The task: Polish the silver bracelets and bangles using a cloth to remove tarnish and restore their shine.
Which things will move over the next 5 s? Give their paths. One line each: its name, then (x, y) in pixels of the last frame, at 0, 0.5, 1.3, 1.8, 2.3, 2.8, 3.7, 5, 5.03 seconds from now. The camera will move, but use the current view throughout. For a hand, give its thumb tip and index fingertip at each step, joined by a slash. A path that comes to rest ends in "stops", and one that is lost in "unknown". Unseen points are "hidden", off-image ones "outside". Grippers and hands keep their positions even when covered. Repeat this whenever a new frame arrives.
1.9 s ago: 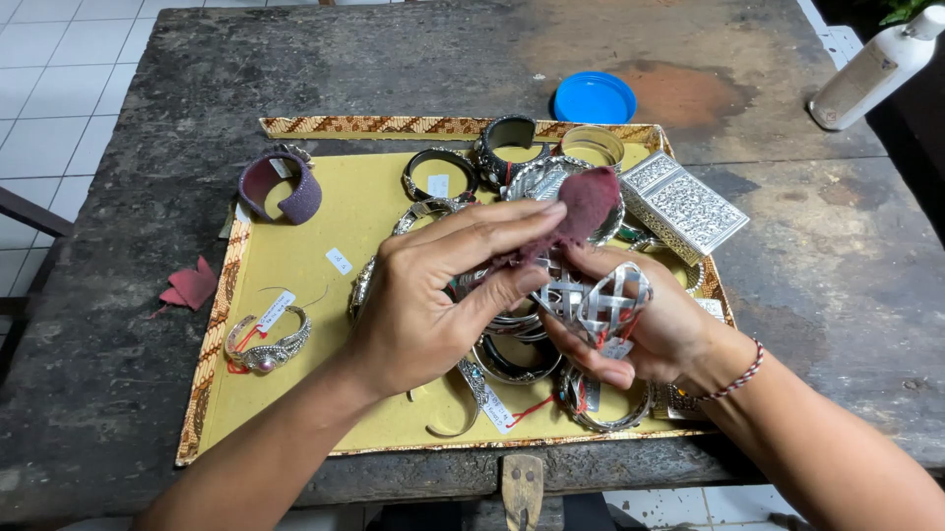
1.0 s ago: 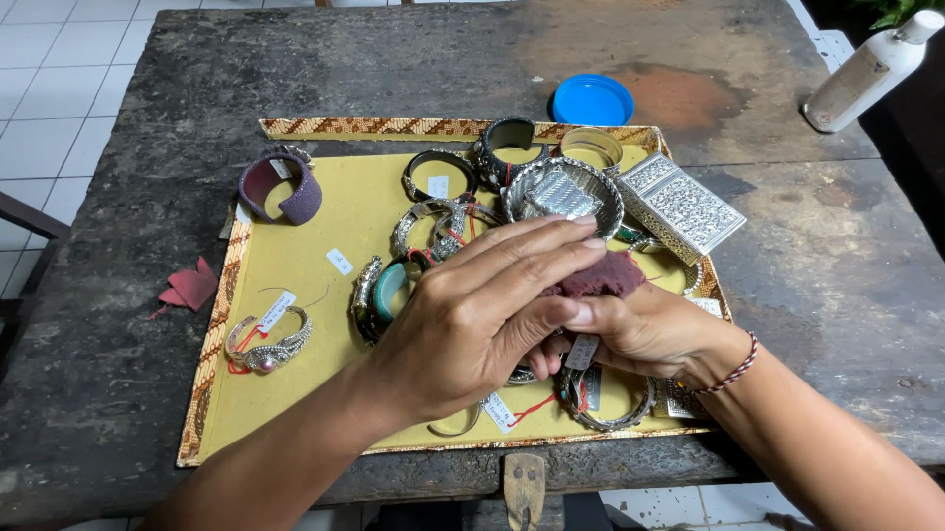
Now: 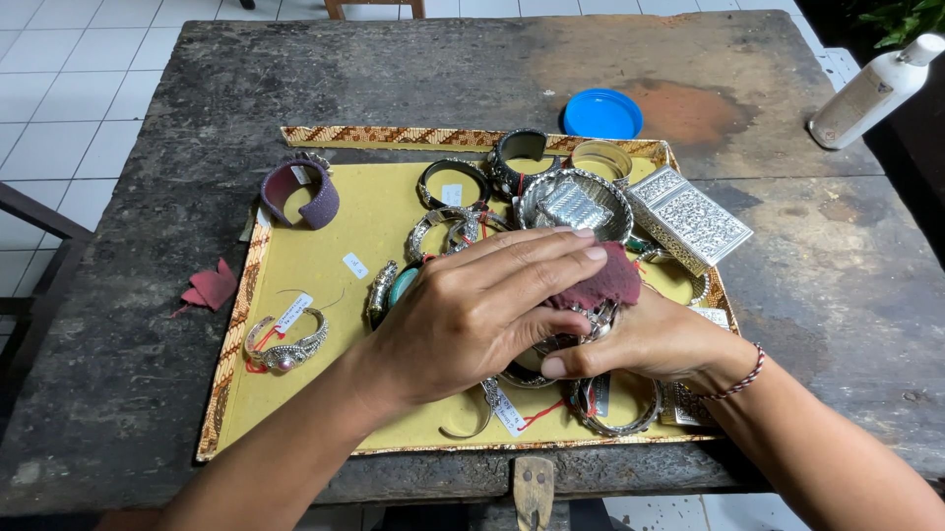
maroon polishing cloth: (602, 282) (598, 297) (586, 300) (577, 300) (562, 285) (561, 285) (581, 275) (562, 270) (568, 268)
silver woven cuff bracelet with stones: (585, 324) (581, 329) (569, 345) (566, 351) (569, 329) (562, 327) (567, 321) (554, 321) (554, 320)
left hand: (587, 327)/(599, 256) (579, 328)/(597, 267) (562, 308)/(593, 278) (532, 278)/(571, 273) (490, 270)/(547, 252) (544, 250)/(519, 303) (544, 271)/(573, 252) (494, 290)/(555, 256) (495, 290)/(559, 255)
right hand: (544, 366)/(549, 316) (548, 356)/(577, 380) (556, 358)/(583, 344) (572, 370)/(582, 369) (555, 368)/(579, 340) (536, 374)/(534, 319) (553, 349)/(574, 329) (559, 331)/(572, 367) (560, 332)/(573, 365)

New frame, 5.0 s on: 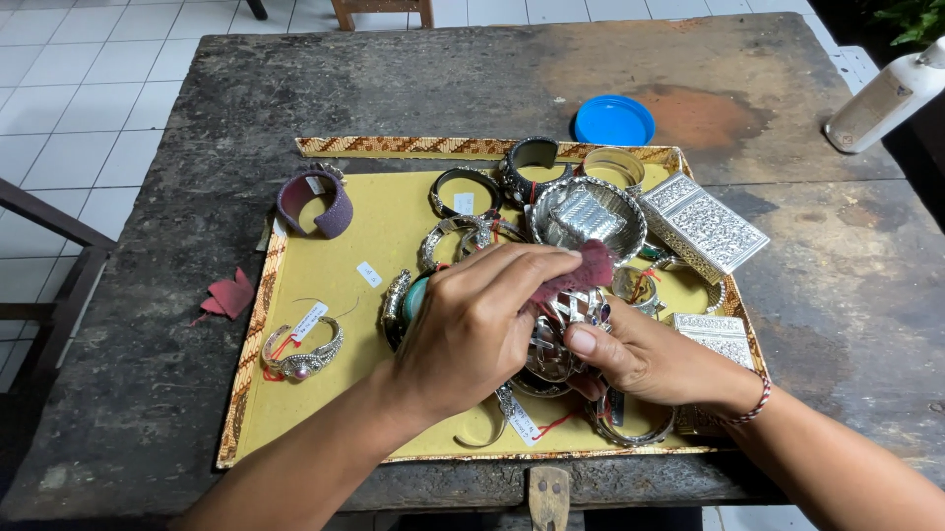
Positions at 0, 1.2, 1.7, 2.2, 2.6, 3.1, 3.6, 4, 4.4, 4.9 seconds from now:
maroon polishing cloth: (579, 274) (555, 278) (580, 272) (576, 270) (559, 267) (565, 270) (562, 228) (587, 229) (577, 256) (568, 261)
silver woven cuff bracelet with stones: (565, 326) (571, 321) (571, 327) (566, 324) (569, 321) (581, 325) (580, 274) (596, 284) (589, 304) (597, 318)
left hand: (507, 296)/(570, 261) (545, 285)/(551, 266) (532, 290)/(574, 255) (561, 319)/(576, 246) (555, 292)/(553, 264) (554, 294)/(562, 258) (511, 249)/(563, 215) (554, 274)/(575, 217) (577, 289)/(567, 245) (582, 297)/(576, 252)
right hand: (571, 337)/(585, 370) (598, 318)/(591, 370) (613, 298)/(627, 338) (597, 289)/(568, 351) (599, 273)/(548, 325) (617, 271)/(553, 291) (616, 226)/(560, 280) (628, 257)/(564, 230) (613, 275)/(574, 246) (619, 280)/(557, 327)

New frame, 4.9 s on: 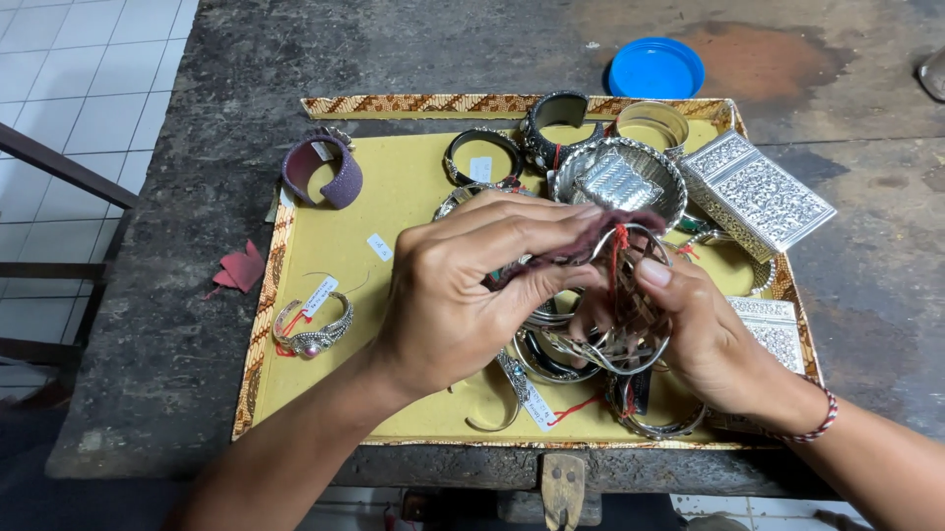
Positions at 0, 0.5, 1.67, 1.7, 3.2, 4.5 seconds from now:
maroon polishing cloth: (588, 236) (617, 236) (621, 258) (628, 256) (642, 258) (581, 214)
silver woven cuff bracelet with stones: (622, 299) (620, 309) (640, 341) (639, 338) (614, 302) (600, 270)
left hand: (603, 280)/(597, 226) (597, 267)/(609, 216) (597, 279)/(610, 243) (598, 283)/(617, 236) (541, 262)/(635, 232) (555, 233)/(564, 205)
right hand: (650, 257)/(576, 306) (623, 251)/(597, 318) (600, 289)/(596, 377) (601, 289)/(599, 374) (611, 335)/(610, 312) (614, 321)/(608, 278)

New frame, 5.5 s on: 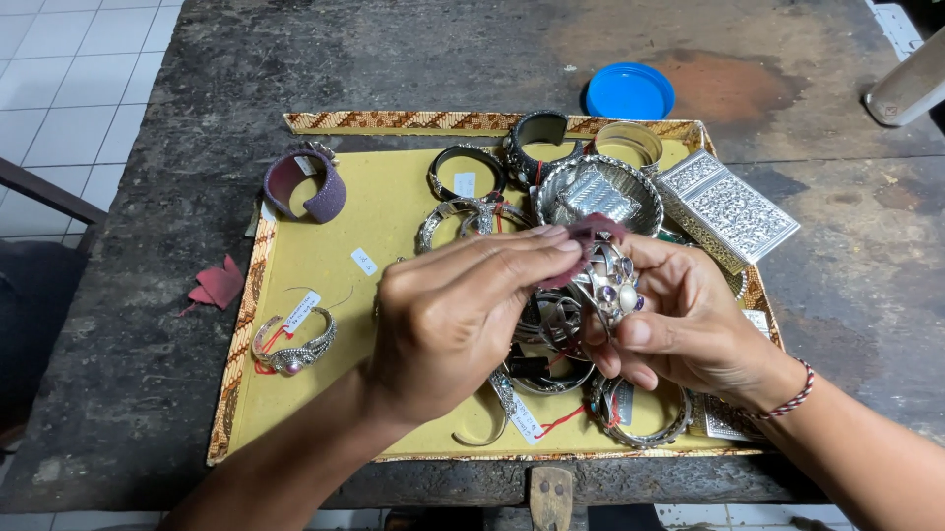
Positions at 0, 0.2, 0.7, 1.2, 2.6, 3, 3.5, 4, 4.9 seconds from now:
maroon polishing cloth: (582, 242) (602, 239) (587, 236) (572, 248) (536, 220) (535, 222) (526, 233) stops
silver woven cuff bracelet with stones: (598, 288) (598, 292) (582, 297) (576, 292) (581, 259) (579, 264) stops
left hand: (546, 258)/(572, 252) (551, 273)/(598, 245) (556, 267)/(575, 261) (552, 262)/(565, 268) (533, 247)/(566, 181) (540, 244)/(560, 188) (548, 263)/(567, 195) stops
right hand: (623, 335)/(562, 249) (611, 317)/(565, 270) (592, 316)/(551, 233) (583, 310)/(546, 243) (620, 234)/(568, 287) (623, 236)/(558, 249) (619, 245)/(562, 177) (625, 239)/(556, 233) (624, 241)/(566, 222)

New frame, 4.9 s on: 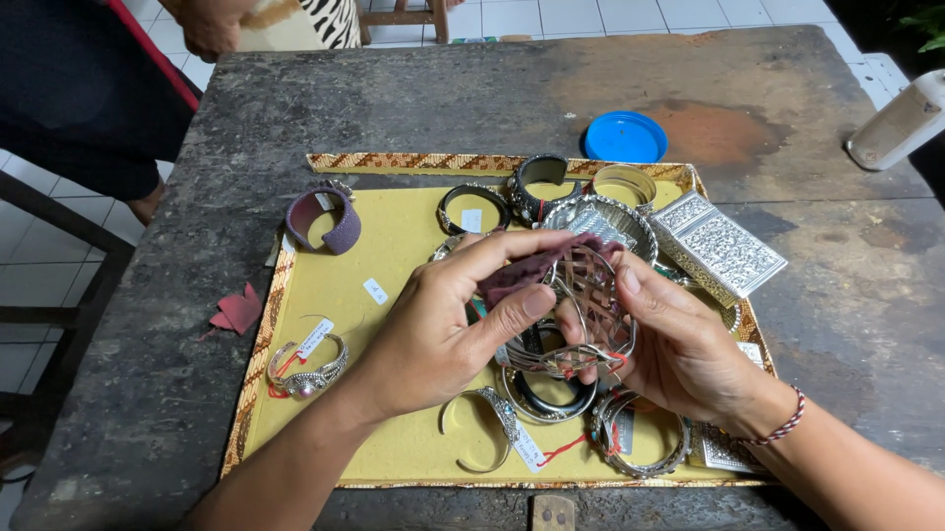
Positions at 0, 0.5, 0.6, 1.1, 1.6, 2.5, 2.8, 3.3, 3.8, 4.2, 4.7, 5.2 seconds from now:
maroon polishing cloth: (529, 268) (534, 253) (527, 251) (528, 264) (535, 250) (544, 242) (541, 251) (533, 252) (536, 240) (530, 241) (519, 252) (509, 259)
silver woven cuff bracelet with stones: (582, 305) (577, 298) (569, 297) (576, 300) (579, 298) (593, 292) (590, 299) (587, 301) (592, 283) (589, 286) (586, 293) (589, 295)
left hand: (549, 297)/(569, 236) (550, 290)/(569, 232) (546, 284)/(562, 227) (542, 281)/(544, 249) (535, 274)/(552, 218) (540, 272)/(567, 218) (540, 278)/(546, 254) (543, 282)/(545, 257) (536, 264)/(558, 219) (540, 265)/(559, 227) (545, 264)/(552, 237) (546, 272)/(522, 272)
right hand: (620, 279)/(567, 259) (677, 306)/(567, 232) (619, 393)/(582, 214) (578, 355)/(608, 247) (591, 355)/(573, 240) (619, 343)/(562, 252) (619, 333)/(560, 249) (619, 326)/(556, 259) (636, 293)/(555, 262) (627, 295)/(552, 260) (634, 311)/(553, 258) (629, 317)/(554, 232)

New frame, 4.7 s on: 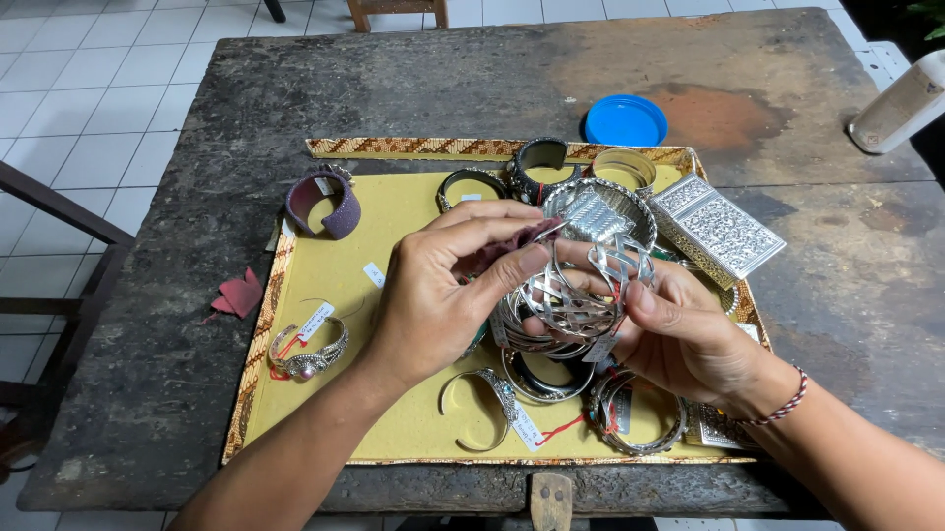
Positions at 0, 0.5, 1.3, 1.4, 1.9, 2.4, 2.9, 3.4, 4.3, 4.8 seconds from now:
maroon polishing cloth: (517, 242) (507, 250) (589, 310) (584, 319) (586, 304) (537, 286) (567, 290) (568, 287) (583, 267) (562, 287)
silver woven cuff bracelet with stones: (585, 283) (587, 285) (592, 348) (596, 355) (602, 345) (573, 327) (572, 342) (595, 332) stops
left hand: (543, 254)/(551, 226) (544, 262)/(520, 263) (604, 345)/(618, 274) (606, 357)/(611, 300) (573, 312)/(616, 270) (552, 277)/(562, 251) (545, 301)/(587, 256) (575, 312)/(592, 260) (596, 343)/(601, 276) (595, 332)/(577, 280)
right hand: (633, 301)/(551, 249) (628, 306)/(552, 222) (622, 301)/(551, 319) (627, 305)/(588, 331) (654, 240)/(548, 327) (612, 321)/(544, 303) (592, 310)/(553, 313) (624, 271)/(568, 274) (613, 279)/(573, 333) (614, 278)/(562, 329)

